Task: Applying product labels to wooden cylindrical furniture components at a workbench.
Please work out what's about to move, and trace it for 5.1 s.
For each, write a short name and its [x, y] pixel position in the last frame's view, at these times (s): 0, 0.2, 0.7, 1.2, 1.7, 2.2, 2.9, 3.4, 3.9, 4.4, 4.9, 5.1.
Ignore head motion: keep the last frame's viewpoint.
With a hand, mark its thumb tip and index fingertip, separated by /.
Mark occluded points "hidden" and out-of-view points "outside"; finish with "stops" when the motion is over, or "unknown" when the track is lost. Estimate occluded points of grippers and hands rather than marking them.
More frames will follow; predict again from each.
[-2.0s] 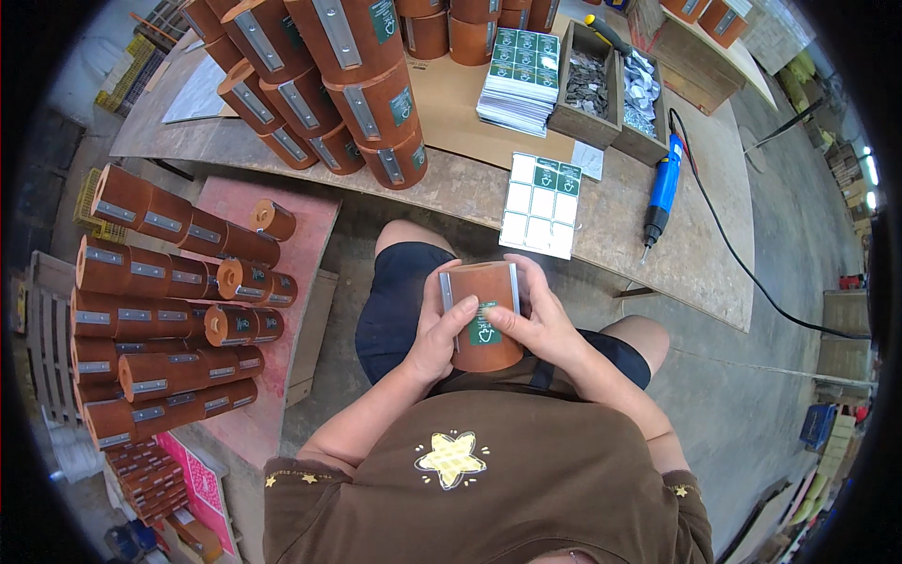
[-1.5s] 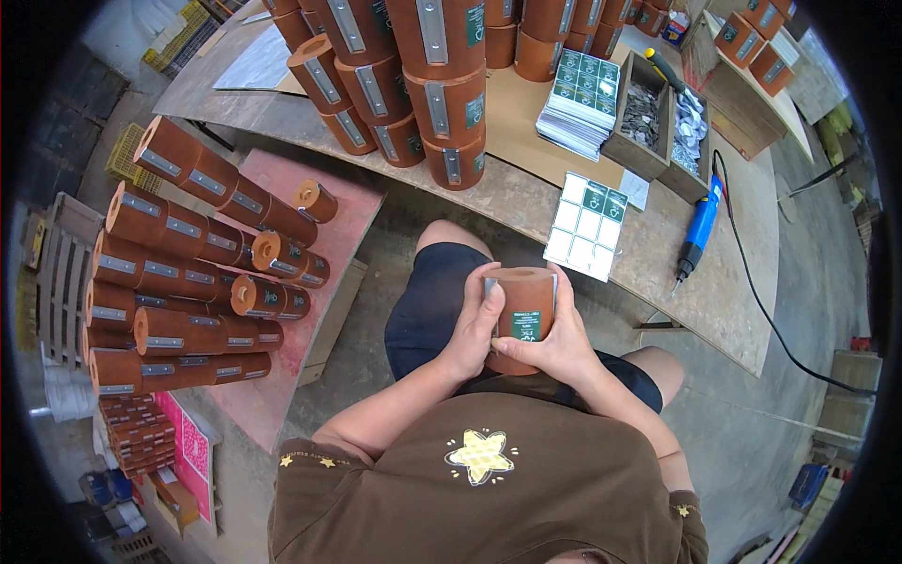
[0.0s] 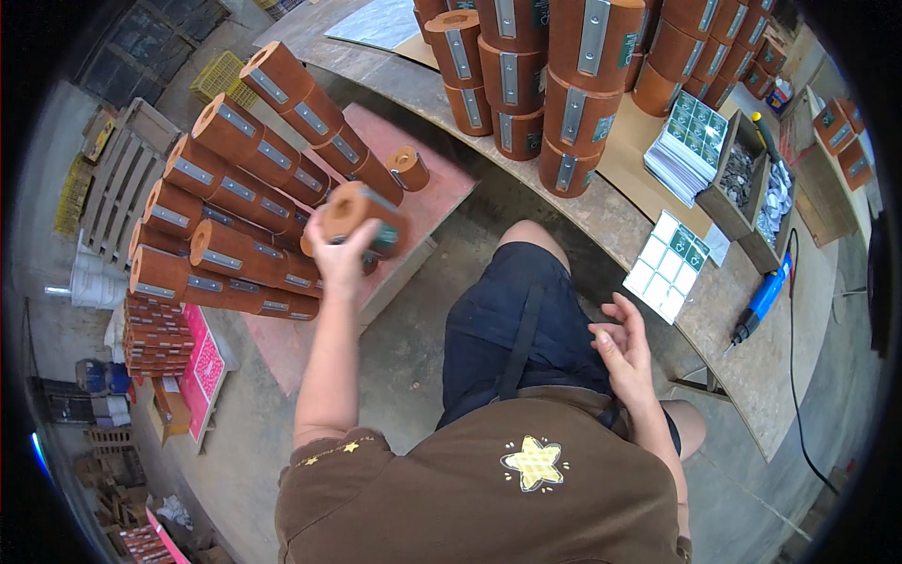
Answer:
brown wooden cylinder with metal strips: [362, 221] [298, 229] [293, 226] [291, 229] [300, 227] stops
white label backing sheet: [667, 266] [667, 266] [667, 266] [667, 266] [667, 266] [656, 283] [660, 285] [657, 293] [660, 298] [662, 304] [662, 277] [676, 250]
green product label: [682, 243] [682, 243] [682, 243] [682, 243] [682, 243] [672, 250] [677, 270] [681, 269] [684, 268] [686, 273] [733, 275] [758, 270]
green product label: [696, 255] [696, 255] [696, 255] [696, 255] [696, 255] [694, 264] hidden hidden hidden hidden [698, 256] [699, 221]
left hand: [372, 224]/[332, 206] [307, 221]/[271, 223] [300, 217]/[262, 223] [299, 219]/[270, 219] [475, 245]/[443, 218] [665, 281]/[668, 262] [662, 307]/[672, 290] [656, 310]/[664, 300] [665, 294]/[673, 281] [669, 304]/[678, 294] [664, 267]/[671, 258] [671, 239]/[666, 213]
right hand: [599, 333]/[615, 294] [612, 329]/[627, 295] [619, 327]/[634, 295] [622, 326]/[637, 296] [687, 273]/[712, 269] [700, 281]/[715, 265] [673, 312]/[685, 298] [674, 320]/[686, 305] [686, 308]/[700, 291] [687, 315]/[696, 301] [741, 290]/[739, 289] [765, 290]/[762, 287]

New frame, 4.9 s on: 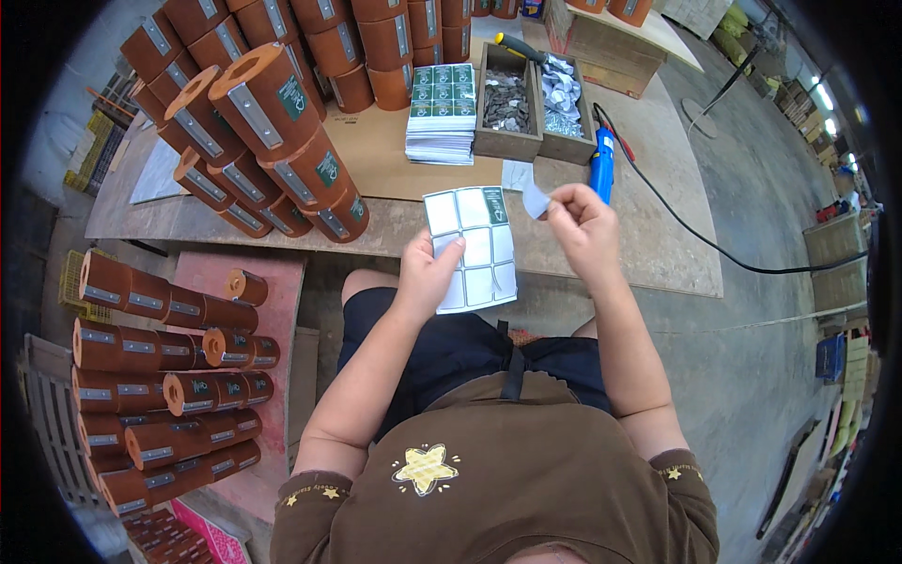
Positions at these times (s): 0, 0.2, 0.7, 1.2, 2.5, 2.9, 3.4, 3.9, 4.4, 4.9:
brown wooden cylinder with metal strips: [247, 288] [247, 288] [247, 288] [247, 288] [281, 290] [387, 326] [455, 331] [457, 335] [455, 336] [454, 346]
white label backing sheet: [472, 248] [479, 213] [490, 208] stops
green product label: [534, 199] [558, 175] [472, 232] [462, 275] [425, 283] [434, 311] [470, 324] [462, 333] [460, 337] [459, 353]
green product label: [495, 206] [486, 173] stops
left hand: [464, 241]/[468, 228] [465, 208]/[450, 190] [478, 248]/[481, 258] [457, 292]/[457, 298] [274, 305]/[267, 294] [342, 334]/[371, 292] [423, 315]/[460, 305] [435, 332]/[442, 297] [462, 351]/[432, 298] [462, 363]/[433, 292]
right hand: [549, 206]/[547, 206] [575, 187]/[571, 186] [490, 263]/[491, 247] [476, 265]/[477, 260] [444, 284]/[446, 284] [455, 293]/[453, 295] [487, 305]/[485, 310] [473, 316]/[476, 320] [469, 323]/[474, 326] [468, 322]/[500, 262]

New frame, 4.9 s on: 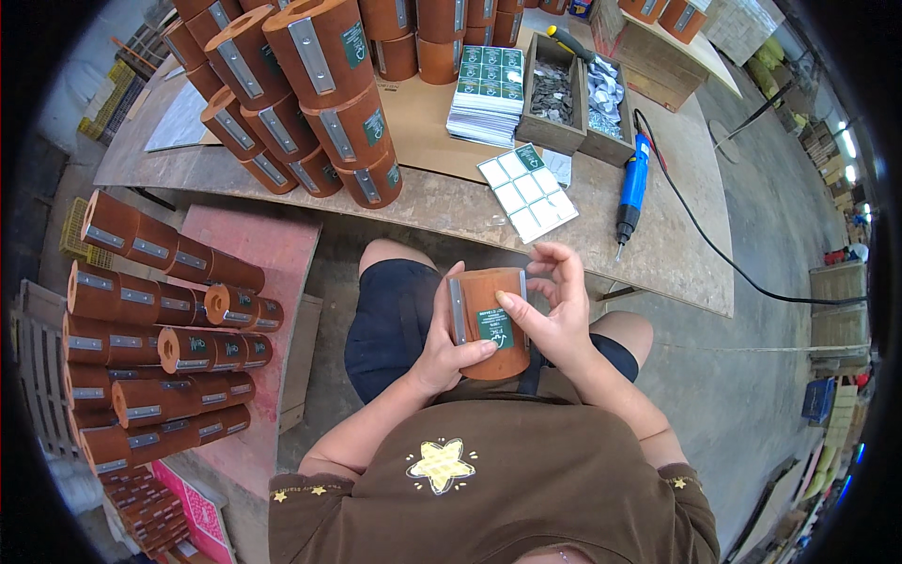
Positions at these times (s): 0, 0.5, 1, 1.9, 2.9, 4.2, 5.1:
brown wooden cylinder with metal strips: [489, 321] [473, 315] [286, 263] [191, 294] stops
white label backing sheet: [528, 193] [528, 193] [528, 193] [528, 193] [536, 199] [504, 285] [493, 280]
green product label: [495, 329] [478, 325] hidden hidden [209, 286] stops
green product label: [528, 158] [528, 158] [528, 158] [528, 158] [544, 158] [526, 255] hidden
left hand: [490, 341]/[463, 266] [446, 293]/[452, 262] [317, 277]/[254, 254] [202, 283]/[166, 308] [507, 250]/[467, 210] [509, 283]/[510, 260] [505, 284]/[498, 272]
right hand: [501, 300]/[539, 244] [482, 353]/[492, 253] [498, 314]/[511, 237] [527, 283]/[532, 240] [554, 218]/[561, 196] [540, 257]/[537, 257] [524, 284]/[526, 271]

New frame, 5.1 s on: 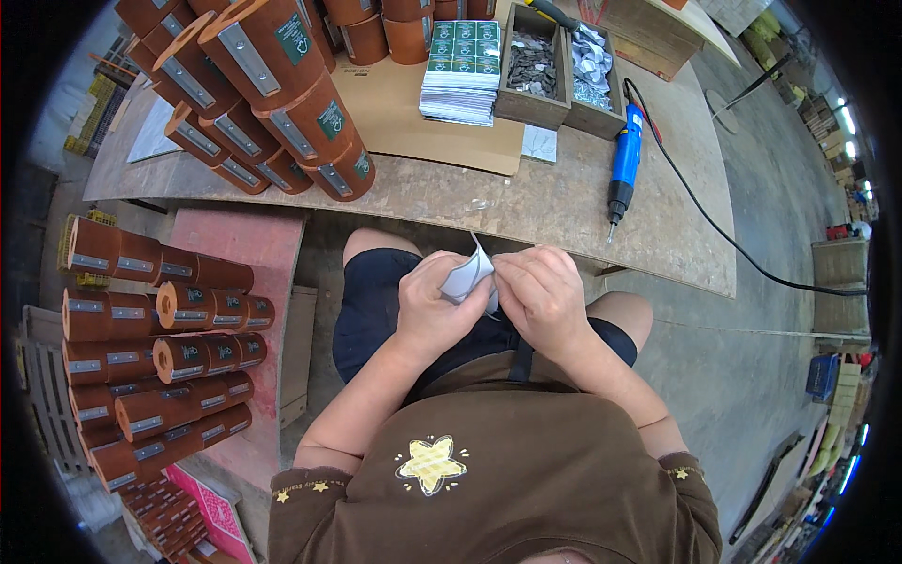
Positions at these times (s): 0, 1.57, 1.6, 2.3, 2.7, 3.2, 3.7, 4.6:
brown wooden cylinder with metal strips: [142, 415] [142, 415] [142, 415] [138, 412] [141, 409] [139, 410] [264, 320] [427, 309]
white label backing sheet: [469, 275] [459, 291] [458, 294] [206, 446] [203, 425] [196, 417] [328, 398] [407, 400]
green product label: hidden [475, 278] [476, 280] [476, 271] [484, 281] [483, 286] [467, 293] [429, 329]
left hand: [484, 277]/[475, 264] [484, 296]/[481, 276] [486, 301]/[482, 283] [147, 405]/[144, 430] [147, 397]/[146, 439] [144, 397]/[142, 440] [224, 371]/[248, 309] [422, 345]/[399, 275]
right hand: [504, 277]/[505, 263] [497, 269]/[499, 251] [499, 268]/[501, 247] [492, 259]/[496, 251] [503, 267]/[505, 259] [501, 273]/[504, 265] [487, 277]/[489, 266] [438, 309]/[443, 308]

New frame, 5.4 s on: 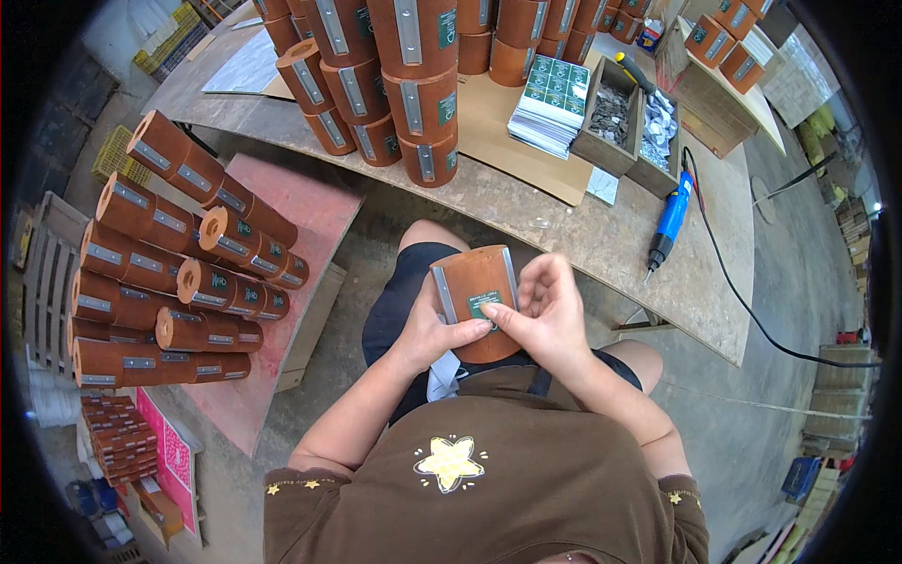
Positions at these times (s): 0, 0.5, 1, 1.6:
brown wooden cylinder with metal strips: [479, 302] [469, 298] [460, 314] [375, 273]
white label backing sheet: [444, 375] [441, 370] [399, 369] [344, 347]
green product label: [486, 309] [475, 312] [476, 341] [404, 311]
left hand: [486, 323]/[466, 264] [454, 291]/[461, 258] [477, 325]/[450, 247] [395, 286]/[358, 217]
right hand: [490, 302]/[517, 281] [473, 341]/[494, 247] [476, 346]/[488, 252] [492, 311]/[493, 252]

